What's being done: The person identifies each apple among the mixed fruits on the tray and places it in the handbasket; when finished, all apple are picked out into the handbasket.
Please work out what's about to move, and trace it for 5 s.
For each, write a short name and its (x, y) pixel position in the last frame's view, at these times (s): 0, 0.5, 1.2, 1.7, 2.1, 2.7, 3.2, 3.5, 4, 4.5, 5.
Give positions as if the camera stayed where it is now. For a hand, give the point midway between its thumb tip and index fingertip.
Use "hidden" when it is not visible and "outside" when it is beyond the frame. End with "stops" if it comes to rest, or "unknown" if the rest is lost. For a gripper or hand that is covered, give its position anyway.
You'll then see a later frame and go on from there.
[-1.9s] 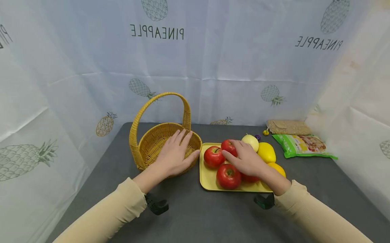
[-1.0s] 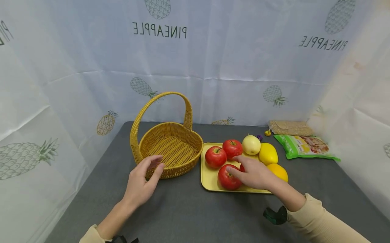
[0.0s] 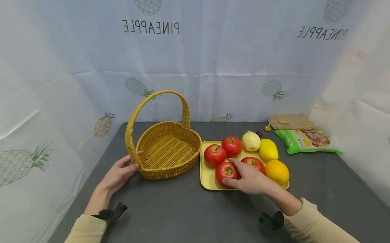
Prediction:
red apple: (227, 174) (224, 175) (217, 168) (204, 154) (192, 147) (183, 139) (178, 138) (175, 136) (172, 135) (168, 135) (164, 136)
left hand: (139, 160) (146, 168) stops
right hand: (226, 171) (225, 176) (218, 168) (205, 153) (194, 146) (184, 137) (179, 135) (174, 134) (171, 132) (167, 131) (165, 132)

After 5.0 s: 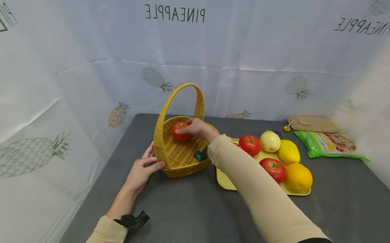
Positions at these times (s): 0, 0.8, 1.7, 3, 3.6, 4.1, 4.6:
red apple: (274, 170) (274, 170) (274, 170) (274, 170) (273, 174) (264, 176) (255, 177)
right hand: (181, 127) (193, 128) (219, 134) (270, 156) (272, 166) (268, 168) (263, 173)

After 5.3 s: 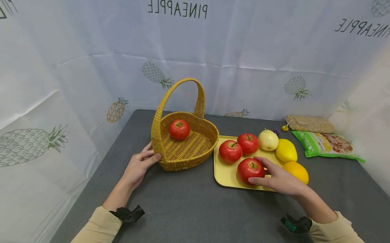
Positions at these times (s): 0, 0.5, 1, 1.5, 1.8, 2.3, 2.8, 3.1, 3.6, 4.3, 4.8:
red apple: (250, 171) (245, 173) (240, 173) (233, 166) (227, 155) (219, 149) (210, 143) (201, 144) (192, 146) (184, 149) (179, 152)
right hand: (253, 170) (246, 171) (240, 172) (235, 164) (231, 152) (223, 145) (211, 141) (203, 141) (192, 143) (183, 146) (177, 149)

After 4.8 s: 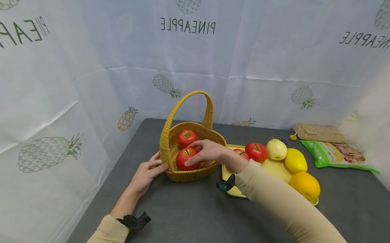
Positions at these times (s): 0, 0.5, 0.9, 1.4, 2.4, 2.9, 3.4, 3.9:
right hand: (186, 156) (180, 158) (177, 158) (178, 156) (186, 156) (193, 158) (203, 162) (216, 164)

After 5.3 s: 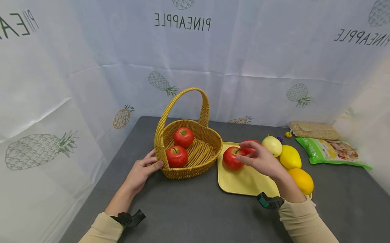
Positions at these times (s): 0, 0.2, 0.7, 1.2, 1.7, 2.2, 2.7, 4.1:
right hand: (239, 153) (240, 154) (237, 152) (236, 152) (233, 154) (233, 158) (232, 161) (235, 149)

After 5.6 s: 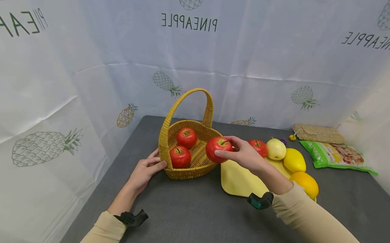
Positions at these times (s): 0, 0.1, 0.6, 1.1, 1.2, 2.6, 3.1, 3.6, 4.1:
red apple: (219, 150) (217, 150) (212, 150) (207, 150) (206, 151) (198, 155) (195, 159) (194, 160) (191, 160)
right hand: (219, 146) (218, 147) (213, 147) (207, 147) (206, 147) (197, 153) (192, 157) stops

